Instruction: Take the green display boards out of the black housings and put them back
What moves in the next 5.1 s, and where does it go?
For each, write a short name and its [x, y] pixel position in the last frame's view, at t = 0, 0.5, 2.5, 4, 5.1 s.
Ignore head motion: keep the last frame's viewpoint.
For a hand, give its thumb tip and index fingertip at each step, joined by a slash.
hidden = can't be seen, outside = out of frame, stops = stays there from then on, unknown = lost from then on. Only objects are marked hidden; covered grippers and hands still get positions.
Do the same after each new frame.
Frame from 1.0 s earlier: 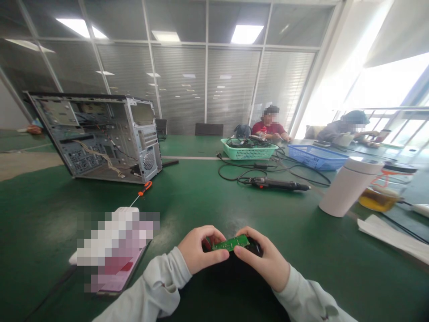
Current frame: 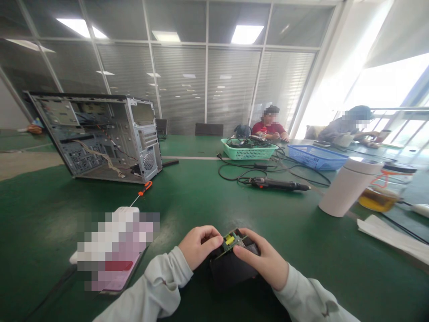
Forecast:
green circuit board with display: [229, 241] [228, 241] [193, 209] [197, 216] [198, 215]
black plastic housing: [235, 265] [234, 265] [237, 256] [244, 238] hidden
left hand: [223, 238]/[222, 246] [223, 237]/[223, 246] [189, 210]/[204, 208] [191, 213]/[208, 214] [191, 212]/[208, 215]
right hand: [233, 248]/[231, 236] [233, 247]/[231, 236] [241, 262]/[244, 236] [251, 222]/[238, 232] unknown

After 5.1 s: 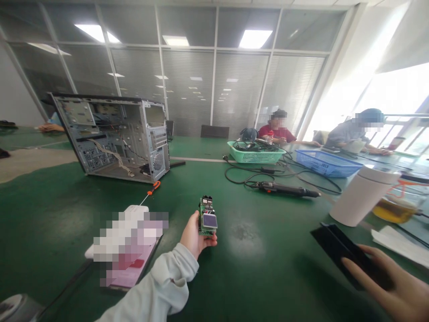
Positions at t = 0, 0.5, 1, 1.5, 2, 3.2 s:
green circuit board with display: [208, 216] [210, 220] [226, 241] [234, 236] [233, 247] [242, 239]
left hand: [201, 212]/[218, 217] [202, 214]/[224, 223] [224, 228]/[228, 241] [218, 214]/[230, 238] [227, 224]/[230, 226] [217, 214]/[231, 227]

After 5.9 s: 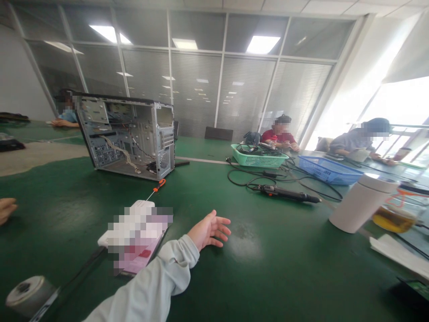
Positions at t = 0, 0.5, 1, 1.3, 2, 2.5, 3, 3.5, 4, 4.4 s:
green circuit board with display: hidden hidden [226, 241] [234, 236] [237, 231] [238, 229] [240, 227] [241, 226] [243, 224] [241, 231]
black plastic housing: hidden hidden [229, 244] [237, 237] [242, 233] [242, 232] [247, 234] [248, 233] [246, 233] [245, 235]
left hand: [216, 208]/[230, 224] [216, 208]/[229, 224] [216, 209]/[228, 222] [224, 216]/[231, 225] [224, 222]/[229, 221] [224, 221]/[226, 221] [227, 219]/[230, 234] [227, 217]/[230, 232] [233, 226]/[231, 229] [235, 245]/[233, 227]

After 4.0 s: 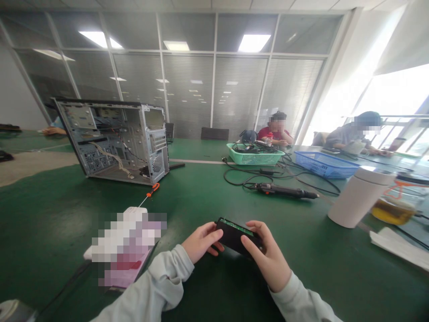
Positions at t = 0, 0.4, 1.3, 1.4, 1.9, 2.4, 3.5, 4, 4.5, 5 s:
green circuit board with display: [237, 227] [235, 235] [235, 235] [235, 235] [235, 237] [235, 238] [235, 238] [236, 239] [233, 234] [229, 239]
black plastic housing: [238, 238] [237, 241] [237, 240] [237, 241] [237, 243] [237, 243] [237, 243] [238, 244] [236, 251] [239, 255]
left hand: [226, 231]/[226, 232] [229, 251]/[227, 231] [226, 237]/[225, 227] [227, 237]/[225, 227] [227, 238]/[224, 230] [226, 238]/[224, 229] [225, 238]/[224, 227] [222, 240]/[224, 228] [221, 224]/[220, 225] [231, 248]/[226, 236]
right hand: [244, 236]/[247, 227] [239, 246]/[244, 228] [237, 244]/[242, 231] [236, 245]/[242, 231] [236, 247]/[241, 232] [236, 247]/[241, 233] [236, 249]/[242, 233] [237, 249]/[243, 232] [234, 251]/[240, 237] [234, 255]/[236, 236]

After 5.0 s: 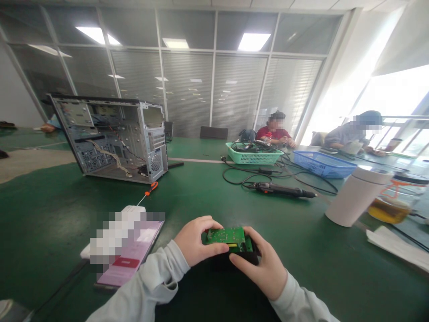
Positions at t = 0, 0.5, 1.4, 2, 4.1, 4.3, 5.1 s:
green circuit board with display: [227, 238] [208, 216] [204, 216] [205, 216] [212, 225] [220, 239] [224, 247]
black plastic housing: [237, 253] [233, 254] [244, 239] [247, 235] hidden [411, 286] [411, 286]
left hand: [230, 247]/[224, 235] [207, 206]/[213, 221] [198, 208]/[215, 218] [200, 210]/[216, 219] [208, 213]/[223, 234] [219, 222]/[227, 248] [217, 223]/[223, 251]
right hand: [233, 253]/[235, 235] [233, 250]/[235, 234] [250, 224]/[235, 235] [249, 226]/[233, 238] unknown

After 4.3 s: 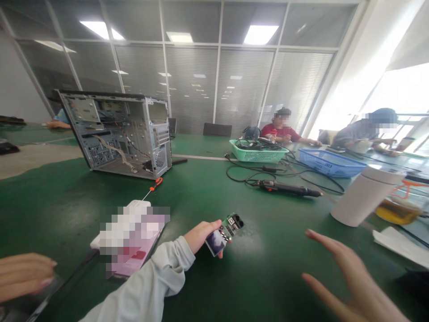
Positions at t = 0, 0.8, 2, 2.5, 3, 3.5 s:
green circuit board with display: [224, 234] [229, 242] [243, 227] [242, 228] [245, 233] [245, 233]
left hand: [224, 218]/[232, 243] [221, 219]/[227, 245] [213, 208]/[226, 234] [214, 210]/[235, 229] [215, 212]/[237, 229] [218, 212]/[238, 228]
right hand: [296, 273]/[297, 233] [231, 257]/[231, 232] [245, 238]/[245, 221] [248, 227]/[239, 228] [247, 230]/[235, 239] [246, 225]/[235, 237]

